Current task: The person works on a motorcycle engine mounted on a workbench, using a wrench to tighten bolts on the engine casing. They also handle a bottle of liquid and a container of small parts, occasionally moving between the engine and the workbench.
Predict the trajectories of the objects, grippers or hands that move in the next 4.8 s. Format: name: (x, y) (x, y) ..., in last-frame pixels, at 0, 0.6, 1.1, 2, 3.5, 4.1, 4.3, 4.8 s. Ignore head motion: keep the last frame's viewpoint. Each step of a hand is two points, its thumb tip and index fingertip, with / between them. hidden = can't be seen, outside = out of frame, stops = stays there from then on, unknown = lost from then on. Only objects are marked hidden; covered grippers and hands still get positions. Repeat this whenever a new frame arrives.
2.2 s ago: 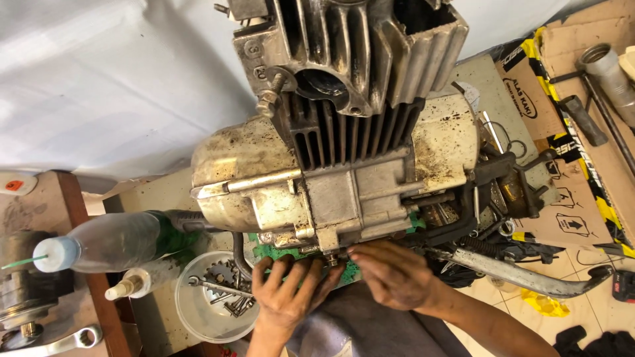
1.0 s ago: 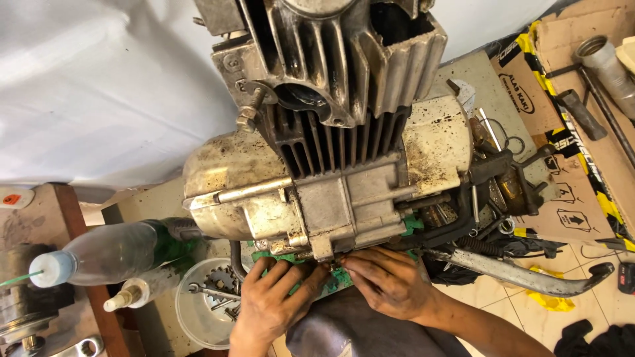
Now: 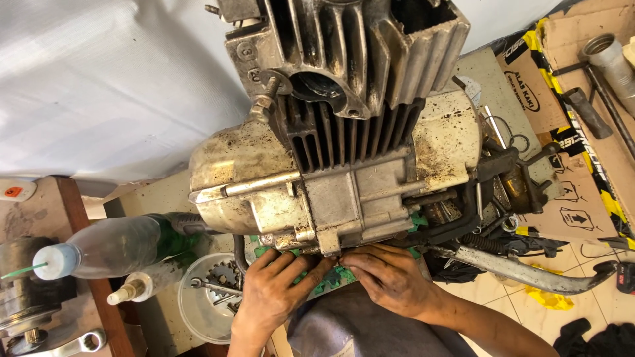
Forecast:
left hand: (313, 274)/(331, 257) (337, 272)/(322, 261) (318, 279)/(325, 261) (323, 272)/(323, 260) (326, 275)/(325, 264) (324, 277)/(325, 264) (328, 275)/(325, 264) (316, 280)/(333, 261)
right hand: (353, 270)/(347, 265) (340, 270)/(332, 261) (351, 270)/(348, 265) (351, 272)/(349, 265) (345, 274)/(341, 265) (350, 269)/(351, 255) (343, 277)/(340, 264) (350, 273)/(347, 262)

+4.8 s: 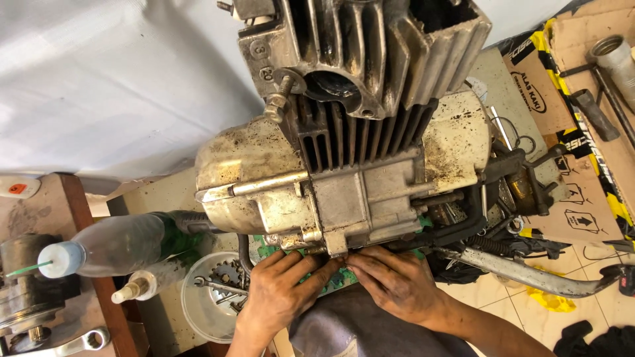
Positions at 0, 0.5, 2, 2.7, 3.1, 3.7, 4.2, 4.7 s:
small steel bolt: (343, 261) hidden hidden (348, 268) (330, 272) (245, 312) hidden hidden
left hand: (320, 279)/(339, 260) (340, 270)/(329, 261) (339, 281)/(333, 271) (346, 274)/(338, 260) (326, 288)/(321, 277) (243, 326)/(228, 319) (214, 313)/(204, 300) (268, 297)/(261, 292)
right hand: (355, 272)/(352, 261) (350, 276)/(338, 263) (350, 278)/(350, 263) (364, 269)/(361, 260) (354, 276)/(346, 266) (268, 323)/(253, 312) (273, 296)/(253, 285) (291, 321)/(282, 312)

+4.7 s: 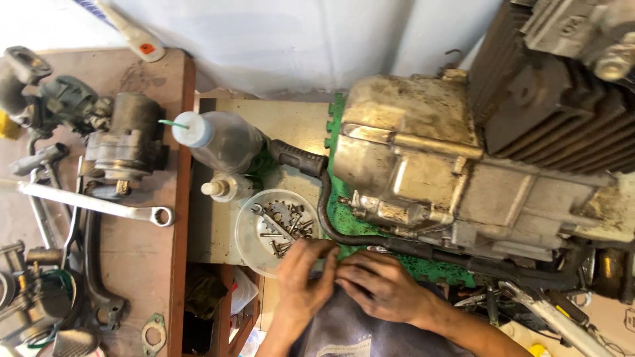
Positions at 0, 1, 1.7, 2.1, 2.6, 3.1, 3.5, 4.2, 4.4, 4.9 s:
left hand: (333, 252)/(331, 244) (414, 264)/(415, 251) (405, 270)/(398, 257) (394, 257)/(393, 262) (483, 302)/(513, 288) (527, 322)/(557, 310) (519, 342)/(551, 337) outside (516, 350)/(548, 349) (511, 335)/(533, 326)
right hand: (341, 282)/(339, 271) (453, 278)/(454, 280) (450, 270)/(452, 270) (457, 269)/(442, 267) (505, 289)/(517, 295) (455, 309)/(465, 308) (455, 325)/(460, 304) (437, 325)/(446, 307) (437, 322)/(441, 304) (431, 335)/(442, 329)

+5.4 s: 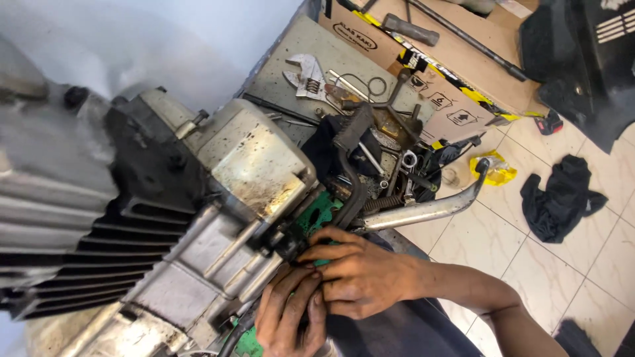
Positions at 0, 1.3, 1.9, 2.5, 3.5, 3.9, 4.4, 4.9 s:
left hand: (315, 287)/(313, 274) outside outside outside outside outside outside outside
right hand: (323, 308)/(325, 291) outside outside outside outside outside outside outside

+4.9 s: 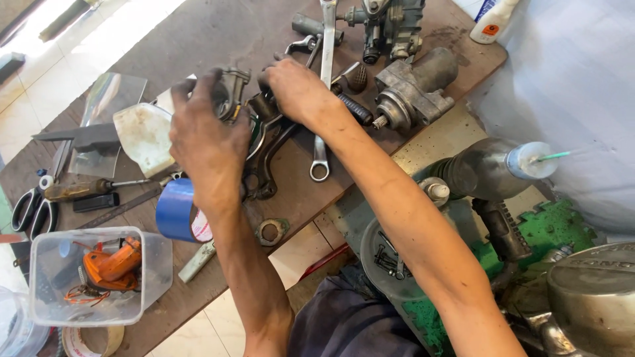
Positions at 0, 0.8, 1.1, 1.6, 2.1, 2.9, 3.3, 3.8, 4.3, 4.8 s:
slim deep-offset ring wrench: (296, 48) (250, 50) (257, 14) (263, 59) (308, 86) outside outside outside outside outside
metal carburetor: (220, 99) (194, 91) (226, 100) (240, 104) (253, 102) (253, 102) hidden hidden hidden hidden
left hand: (248, 117)/(220, 78) (223, 100)/(174, 55) (250, 113)/(220, 75) (256, 90)/(233, 87) (293, 68)/(256, 59) (553, 321)/(568, 290) outside outside outside outside
right hand: (288, 83)/(262, 79) (271, 35)/(254, 29) (295, 13)/(284, 13) (296, 56)/(277, 32) (316, 107)/(313, 87) (521, 351)/(515, 337) outside outside outside outside

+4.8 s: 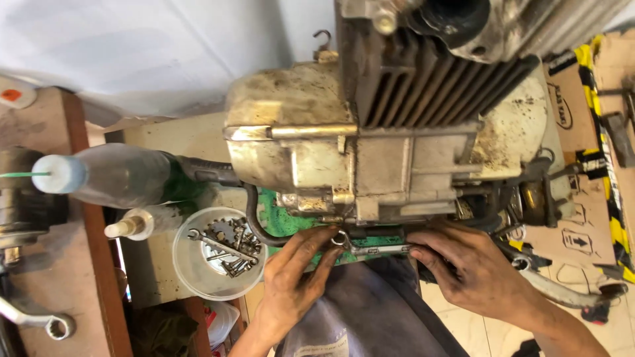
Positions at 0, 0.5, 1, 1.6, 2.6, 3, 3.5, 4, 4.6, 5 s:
slim deep-offset ring wrench: (412, 249) (409, 257) (413, 255) (425, 257) (423, 246) (374, 271) (265, 254) (290, 250) (266, 251) (269, 251)
left hand: (337, 251)/(333, 227) (344, 253)/(343, 243) (344, 252)/(343, 245) (344, 251)/(343, 247) (344, 250)/(343, 245) (343, 253)/(341, 246) (326, 306)/(330, 300) (318, 283)/(329, 270) (316, 268)/(331, 244) (303, 272)/(315, 249)
right hand: (416, 254)/(412, 238) (419, 268)/(416, 253) (415, 268)/(419, 253) (455, 266)/(460, 239) (458, 260)/(485, 234) (386, 276)/(382, 237) (291, 248)/(273, 221) (321, 244)/(288, 205) (349, 231)/(349, 216) (423, 237)/(430, 229)

